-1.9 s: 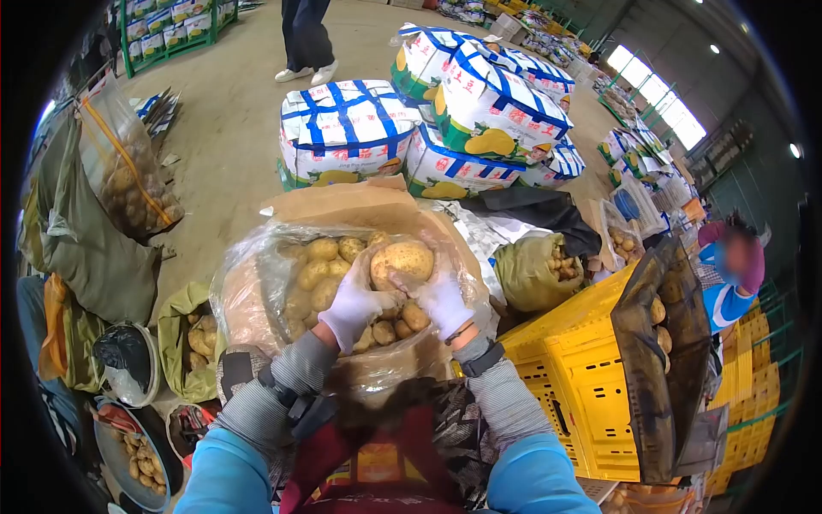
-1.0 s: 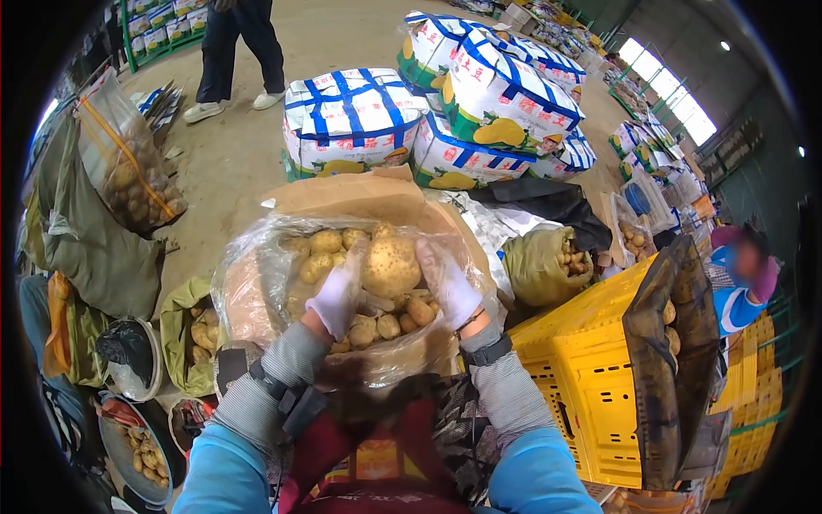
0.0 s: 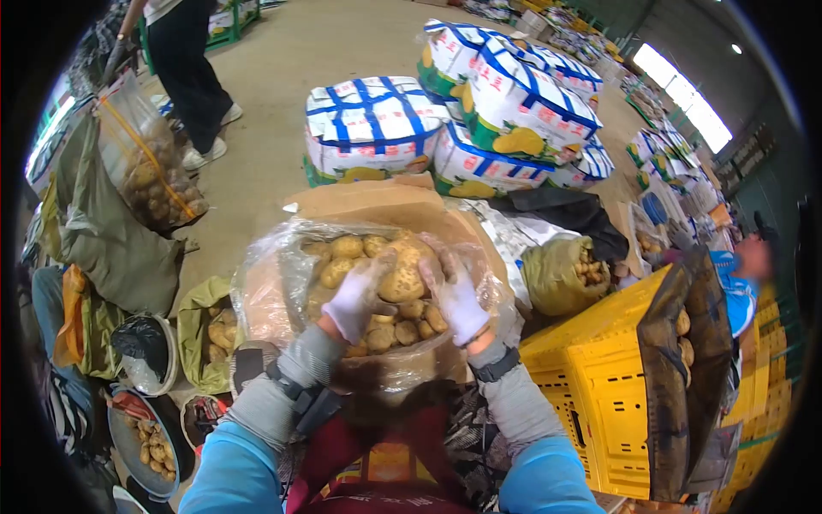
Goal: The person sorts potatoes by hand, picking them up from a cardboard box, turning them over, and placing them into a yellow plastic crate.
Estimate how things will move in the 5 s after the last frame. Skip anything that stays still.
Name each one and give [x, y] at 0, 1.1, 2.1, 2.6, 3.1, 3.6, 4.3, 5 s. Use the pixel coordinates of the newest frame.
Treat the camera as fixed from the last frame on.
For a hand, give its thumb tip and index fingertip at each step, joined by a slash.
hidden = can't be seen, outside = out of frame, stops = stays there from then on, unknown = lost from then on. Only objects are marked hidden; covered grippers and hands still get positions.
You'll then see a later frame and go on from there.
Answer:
left hand: [402, 287]/[396, 254] [382, 269]/[395, 251] [330, 235]/[360, 232] [355, 249]/[372, 237] [402, 289]/[419, 269] [410, 274]/[431, 260] [386, 261]/[416, 267] [391, 260]/[384, 253]
right hand: [405, 284]/[436, 235] [433, 263]/[426, 245] [406, 333]/[409, 314] [418, 324]/[420, 298] [415, 292]/[451, 236] [447, 248]/[436, 247] [422, 259]/[428, 245] [418, 270]/[418, 258]

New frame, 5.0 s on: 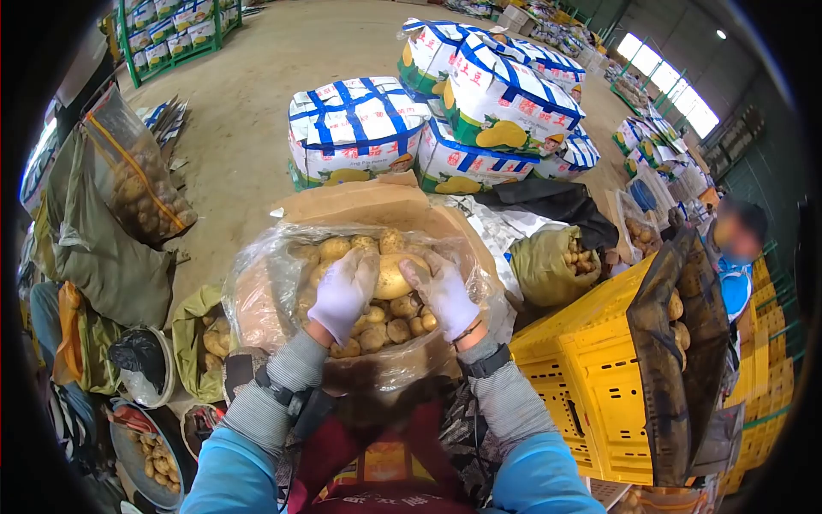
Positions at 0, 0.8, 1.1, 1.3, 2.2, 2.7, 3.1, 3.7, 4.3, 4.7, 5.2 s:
smooth oblong yellow potato: [396, 275] hidden hidden hidden [321, 249] [370, 297] [385, 301] [356, 271] [397, 306] [406, 306] [665, 409]
smooth oval yellow potato: hidden hidden hidden hidden hidden [398, 247] [417, 264] [420, 261] [386, 259] [393, 265] [702, 362]
left hand: [374, 259]/[367, 252] [340, 242]/[354, 246] [311, 230]/[331, 231] [309, 226]/[326, 223] [336, 257]/[325, 221] [366, 264]/[378, 251] [389, 281]/[389, 254] [373, 270]/[374, 247] [344, 239]/[373, 225] [378, 273]/[387, 244] [394, 262]/[407, 245]
right hand: [400, 266]/[402, 255] [453, 230]/[436, 225] [423, 331]/[426, 321] [415, 318]/[415, 311] [407, 327]/[414, 322] [400, 269]/[396, 222] [408, 280]/[418, 239] [415, 276]/[417, 243] [395, 270]/[375, 273] [411, 262]/[387, 263] [712, 393]/[708, 335]

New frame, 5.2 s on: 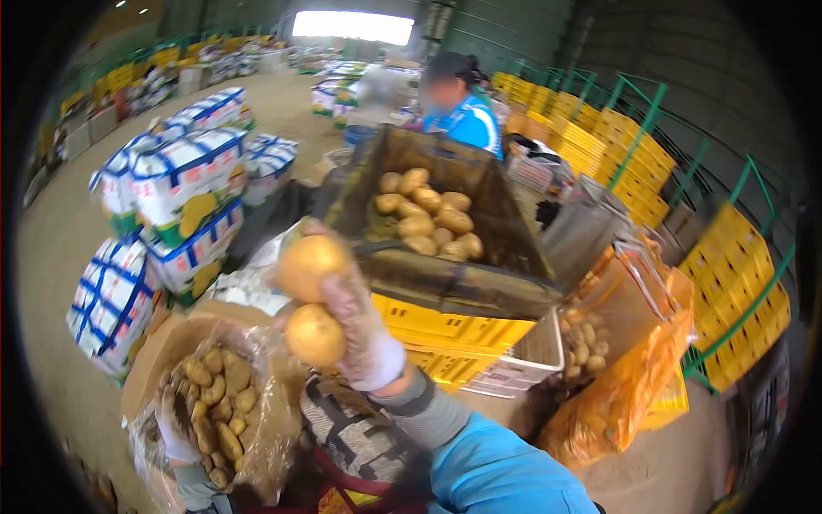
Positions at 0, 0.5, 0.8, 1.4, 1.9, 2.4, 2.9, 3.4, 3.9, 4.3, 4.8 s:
smooth oblong yellow potato: [315, 335] [716, 211] hidden hidden hidden hidden hidden hidden hidden hidden hidden
plastic-lined cardboard box of potatoes: [216, 405] [216, 405] [216, 405] [216, 405] [216, 405] [216, 405] [206, 418] [212, 416] [239, 437] [250, 439] [250, 439]
left hand: [169, 392]/[169, 373] [216, 408]/[215, 401] [205, 416]/[204, 409] [173, 420]/[175, 413] [152, 424]/[155, 417] [181, 489]/[177, 481] [251, 473]/[236, 465] [265, 468]/[261, 463] [304, 492]/[300, 488] [268, 495]/[259, 487] [137, 468]/[144, 456]
right hand: [336, 281]/[321, 234] [703, 200]/[728, 202] [628, 160]/[650, 148] [283, 315]/[274, 257] [210, 425]/[214, 416] [230, 466]/[229, 457] [280, 435]/[267, 416] [279, 436]/[279, 429] [316, 461]/[317, 456] [308, 462]/[307, 455] [236, 465]/[242, 442]

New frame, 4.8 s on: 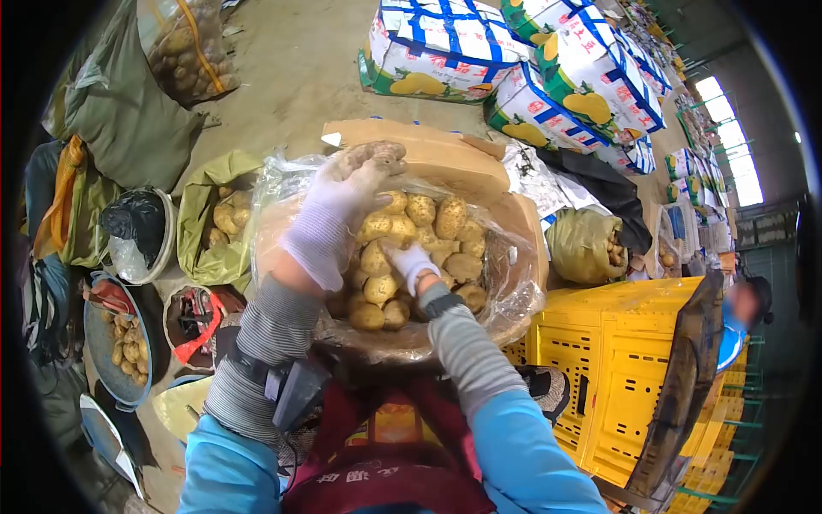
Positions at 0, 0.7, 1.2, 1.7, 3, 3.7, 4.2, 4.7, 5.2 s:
large dirt-patched potato: hidden [483, 258] [493, 282] [487, 265] [483, 261] [471, 265] [479, 263] stops
left hand: [386, 147]/[398, 150] [477, 292]/[479, 246] [498, 321]/[503, 266] [485, 255]/[505, 256] [483, 270]/[486, 230] [460, 246]/[468, 226] [458, 265]/[478, 235] [460, 264]/[480, 236] [454, 262]/[474, 233]
right hand: [384, 248]/[408, 244] [482, 249]/[511, 215] [525, 240]/[511, 227] [508, 245]/[514, 231] [523, 248]/[512, 227] [494, 260]/[508, 235] [482, 264]/[505, 233] stops

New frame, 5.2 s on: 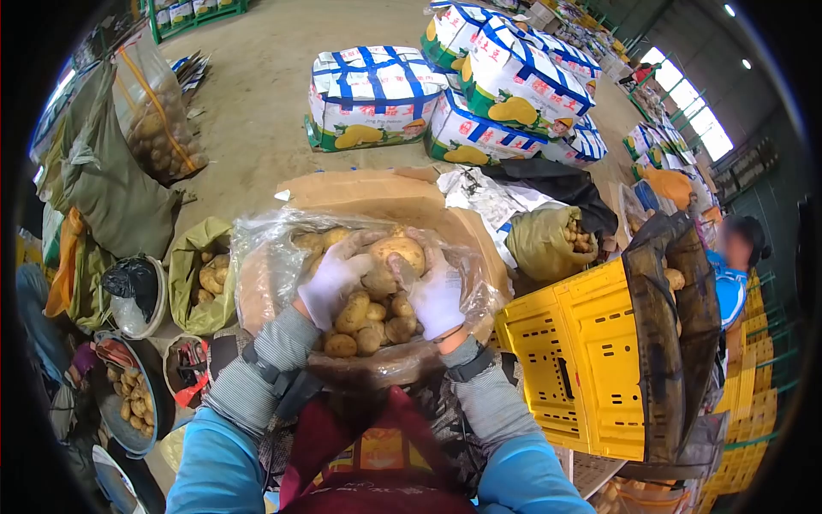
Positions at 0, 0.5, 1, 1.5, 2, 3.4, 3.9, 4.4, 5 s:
left hand: [368, 262]/[386, 237] [390, 279]/[402, 245] [382, 258]/[390, 228] [382, 255]/[394, 234] [368, 247]/[395, 246] [276, 212]/[300, 214] [290, 207]/[311, 212] [383, 273]/[384, 233] [364, 238]/[384, 237]
right hand: [390, 258]/[412, 232] [437, 239]/[425, 226] [427, 237]/[435, 225] [434, 235]/[436, 224] [434, 233]/[428, 219] [347, 286]/[353, 273] [351, 283]/[357, 274] [387, 252]/[425, 221] [448, 220]/[434, 215]

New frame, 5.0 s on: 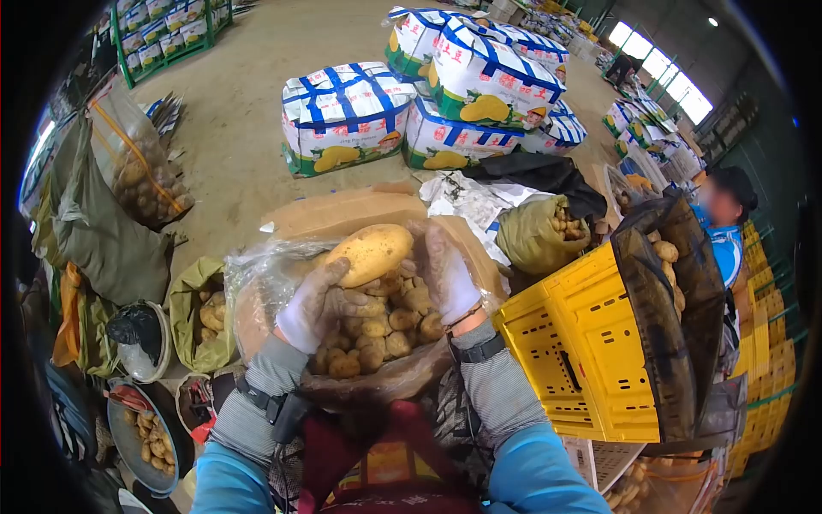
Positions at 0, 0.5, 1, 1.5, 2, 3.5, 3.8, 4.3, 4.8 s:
long yellow potato: [369, 254] [368, 283] [359, 288] [354, 273] [362, 266] [669, 454] hidden hidden hidden
left hand: [341, 263]/[363, 259] [346, 263]/[347, 259] [341, 259]/[344, 261] [317, 248]/[335, 254] [339, 261]/[340, 241] [308, 264]/[327, 258] [280, 263]/[307, 259] [226, 242]/[255, 234] [227, 237]/[249, 228]
right hand: [421, 234]/[409, 230] [391, 258]/[375, 266] [372, 273]/[365, 275] [387, 258]/[371, 262] [364, 281]/[385, 231] [674, 467]/[670, 448] [708, 458]/[718, 437] [331, 309]/[330, 284] [321, 304]/[329, 287]

